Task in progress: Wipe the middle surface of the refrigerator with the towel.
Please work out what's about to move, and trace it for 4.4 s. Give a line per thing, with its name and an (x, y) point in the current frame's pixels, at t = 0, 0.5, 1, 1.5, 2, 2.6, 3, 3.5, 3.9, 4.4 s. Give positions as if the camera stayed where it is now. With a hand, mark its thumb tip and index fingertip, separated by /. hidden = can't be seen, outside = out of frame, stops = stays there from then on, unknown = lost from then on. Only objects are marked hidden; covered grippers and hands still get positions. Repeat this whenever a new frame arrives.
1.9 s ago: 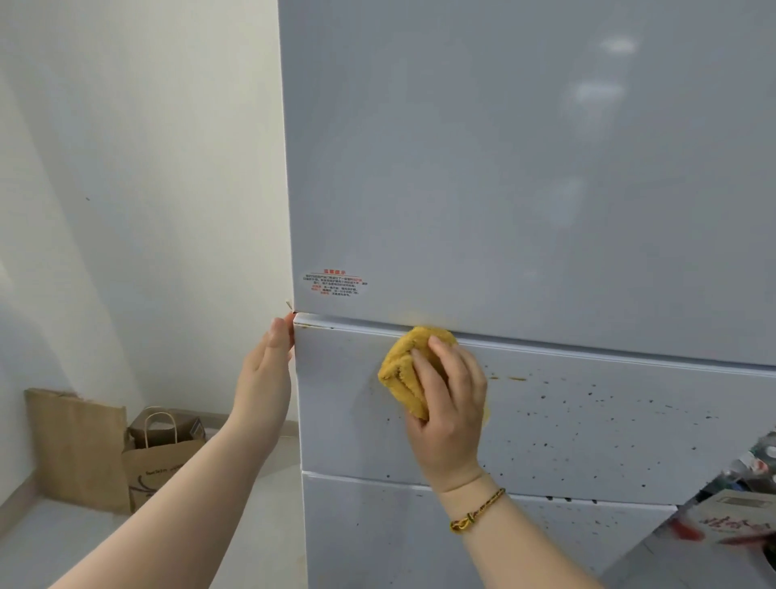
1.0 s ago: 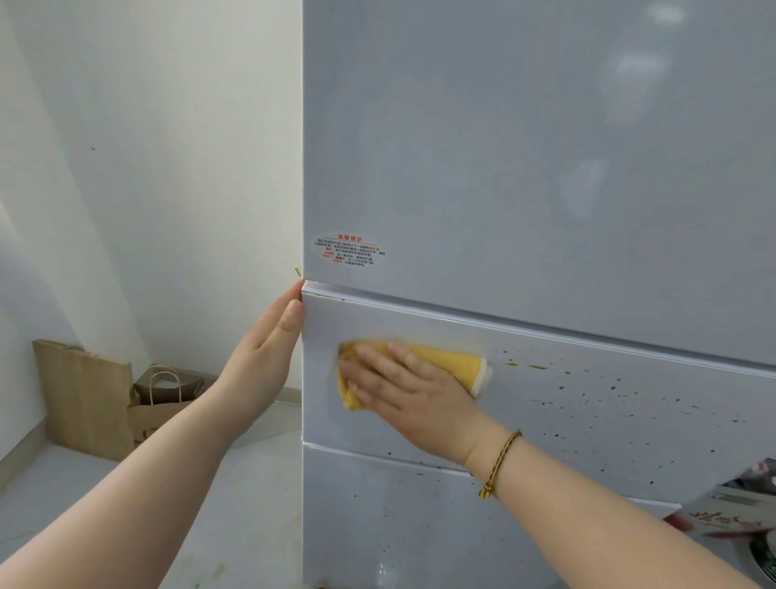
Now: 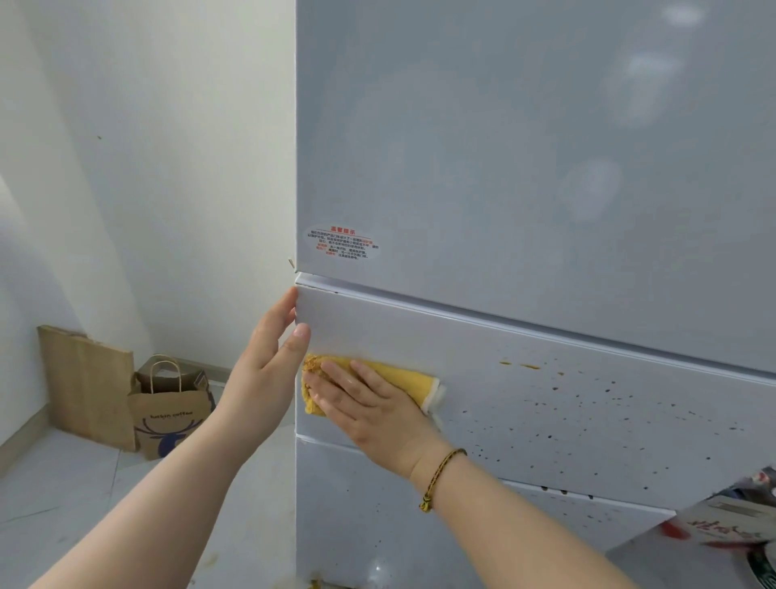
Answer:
yellow towel: (372, 386) (390, 396) (453, 399) (516, 386) (606, 387) (653, 398) (642, 403) (729, 394) (645, 483) (703, 490)
left hand: (300, 318)/(301, 274) (305, 321)/(300, 273) (315, 348)/(293, 279) (398, 402)/(401, 321) (443, 407)/(448, 336) (451, 404)/(470, 329) (464, 410)/(447, 336) (439, 424)/(445, 343) (453, 416)/(453, 344) (429, 423)/(456, 343)
right hand: (348, 404)/(318, 377) (370, 410)/(337, 385) (435, 410)/(400, 386) (497, 395)/(463, 372) (597, 390)/(580, 362) (646, 414)/(666, 373) (618, 414)/(658, 377) (717, 404)/(763, 377) (680, 484)/(698, 492) (730, 487)/(747, 493)

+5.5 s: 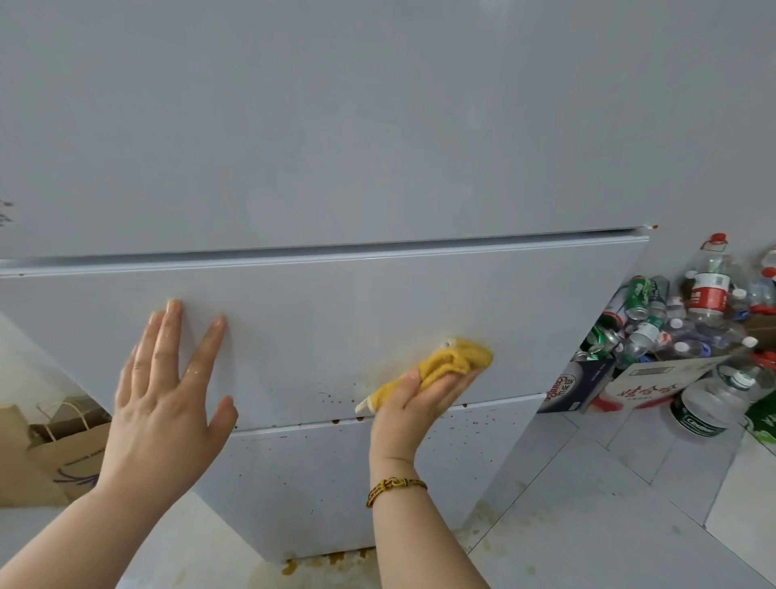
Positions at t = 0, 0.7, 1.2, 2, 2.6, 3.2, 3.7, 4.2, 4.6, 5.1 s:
yellow towel: (430, 370) (297, 390) (209, 353) (231, 315) (54, 265) (116, 334) (254, 399) (370, 412) (396, 417) (433, 422)
left hand: (230, 390)/(214, 317) (94, 424)/(106, 336) (84, 421)/(87, 352) outside outside outside (83, 430)/(104, 357) (111, 428)/(130, 361) (157, 439)/(174, 372) (181, 437)/(198, 371)
right hand: (423, 363)/(474, 352) (289, 382)/(344, 375) (184, 360)/(224, 329) (204, 317)/(259, 302) (42, 290)/(54, 236) (105, 348)/(70, 317) (248, 418)/(255, 383) (354, 426)/(399, 408) (382, 419)/(405, 388) (433, 430)/(453, 398)

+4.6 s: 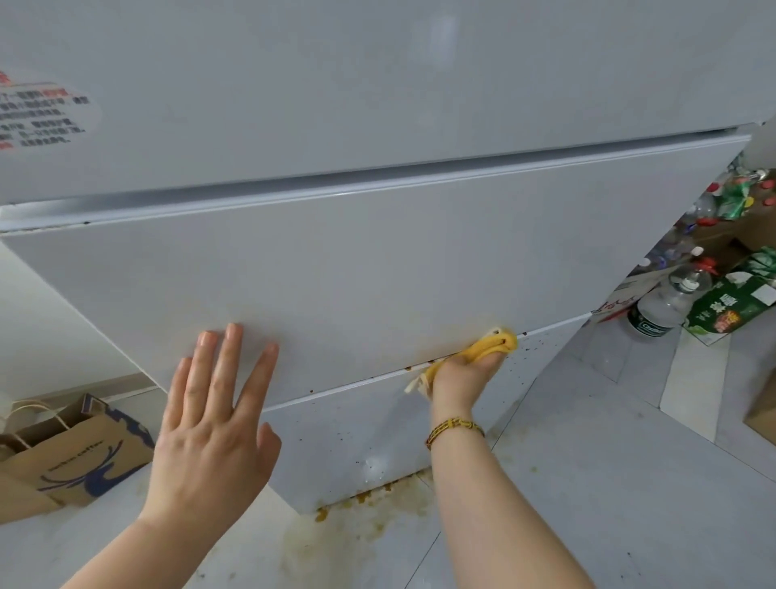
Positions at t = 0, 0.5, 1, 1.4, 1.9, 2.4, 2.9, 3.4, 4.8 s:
yellow towel: (470, 353) (501, 353) (463, 363) (438, 371) (252, 460) (381, 474) (352, 392) (342, 386) (515, 366)
white refrigerator freezer door: (406, 429) (406, 429) (406, 429) (406, 429) (406, 429) (406, 429) (406, 429) (406, 429) (434, 465)
left hand: (267, 414)/(263, 337) (293, 407)/(290, 333) (308, 403)/(293, 334) (287, 437)/(281, 403) (167, 456)/(169, 418) (217, 424)/(223, 412) (214, 421)/(223, 411) (210, 421)/(217, 411) (334, 545)/(321, 477)
right hand: (456, 358)/(474, 324) (504, 361)/(517, 327) (461, 376)/(492, 344) (437, 386)/(464, 351) (270, 459)/(267, 410) (398, 483)/(389, 420) (363, 436)/(359, 379) (350, 415)/(351, 356) (535, 386)/(506, 346)

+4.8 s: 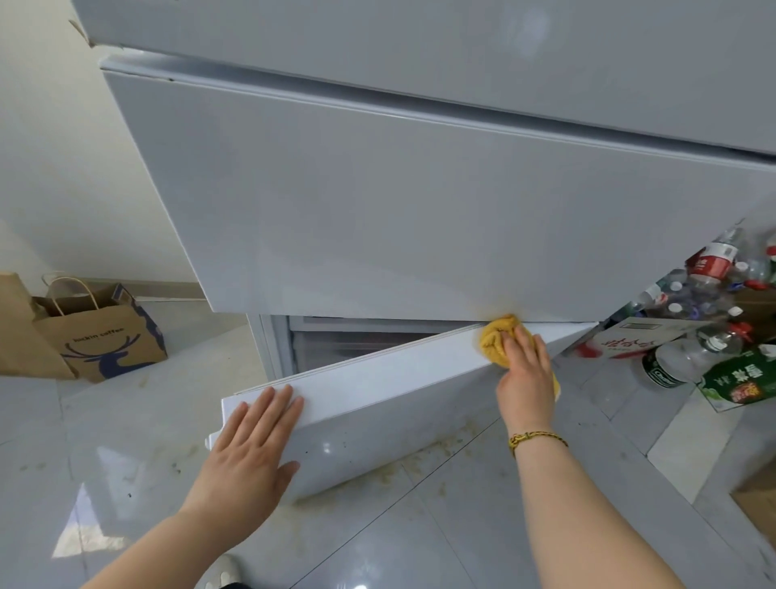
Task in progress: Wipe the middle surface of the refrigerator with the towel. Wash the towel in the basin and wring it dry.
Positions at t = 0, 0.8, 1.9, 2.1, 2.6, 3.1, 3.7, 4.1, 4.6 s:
yellow towel: (507, 347) (413, 375) (397, 339) (374, 342) (269, 341) (280, 338) (406, 347) (463, 353) (321, 405)
white refrigerator freezer door: (406, 413) (395, 421) (380, 390) (372, 389) (388, 380) stops
left hand: (300, 437)/(303, 383) (305, 462)/(304, 377) (244, 358)/(223, 349) (242, 338)/(228, 326) (230, 331)/(239, 311) (235, 316)/(242, 295) (239, 316)/(214, 269) (244, 340)/(208, 306) (251, 387)/(236, 327)
right hand: (519, 370)/(504, 327) (417, 405)/(401, 370) (377, 391)/(387, 350) (353, 382)/(366, 344) (251, 378)/(259, 329) (282, 327)/(296, 320) (435, 326)/(442, 324) (494, 329)/(492, 325) (338, 364)/(333, 368)

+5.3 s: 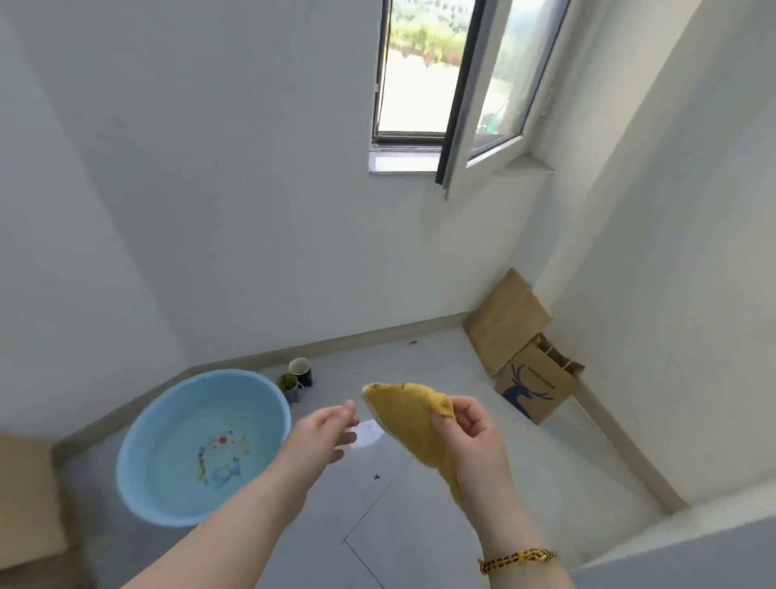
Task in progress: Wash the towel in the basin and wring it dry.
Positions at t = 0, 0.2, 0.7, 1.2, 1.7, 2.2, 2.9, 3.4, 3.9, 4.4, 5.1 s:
yellow towel: (415, 423) (283, 406) (176, 401) (203, 451) (219, 464) (218, 473) (205, 467) (204, 458) (214, 472) (214, 458) (203, 437)
left hand: (351, 397)/(364, 409) (276, 380)/(305, 384) (150, 384)/(165, 367) (183, 441)/(182, 440) (204, 450)/(193, 458) (199, 450)/(203, 457) (185, 435)/(194, 444) (200, 441)/(195, 441) (193, 457)/(195, 462) (191, 430)/(204, 437) (189, 421)/(204, 424)
right hand: (426, 408)/(426, 409) (280, 413)/(274, 405) (226, 356)/(226, 361) (202, 422)/(204, 426) (218, 440)/(229, 434) (211, 446)/(209, 446) (188, 436)/(201, 445) (213, 440)/(214, 443) (225, 450)/(223, 456) (202, 426)/(203, 438) (203, 417)/(204, 425)

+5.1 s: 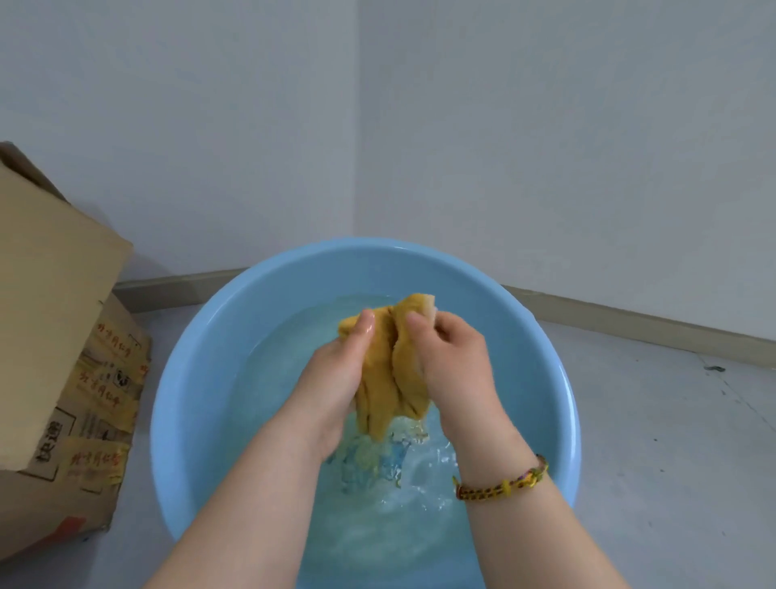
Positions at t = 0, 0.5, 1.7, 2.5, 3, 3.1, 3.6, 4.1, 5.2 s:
yellow towel: (390, 364) (338, 323) (406, 395) (389, 359) (359, 377) (361, 381) (375, 378) (396, 413) (420, 372)
left hand: (377, 307)/(402, 333) (294, 263)/(328, 285) (435, 440)/(415, 410) (371, 289)/(369, 310) (324, 266)/(339, 320) (330, 270)/(343, 335) (394, 297)/(394, 272) (379, 457)/(385, 432) (401, 357)/(404, 361)
right hand: (404, 315)/(404, 335) (309, 394)/(372, 281) (413, 374)/(397, 345) (416, 387)/(426, 356) (350, 404)/(370, 393) (350, 414)/(368, 406) (391, 388)/(395, 389) (415, 449)/(405, 410) (392, 414)/(416, 389)

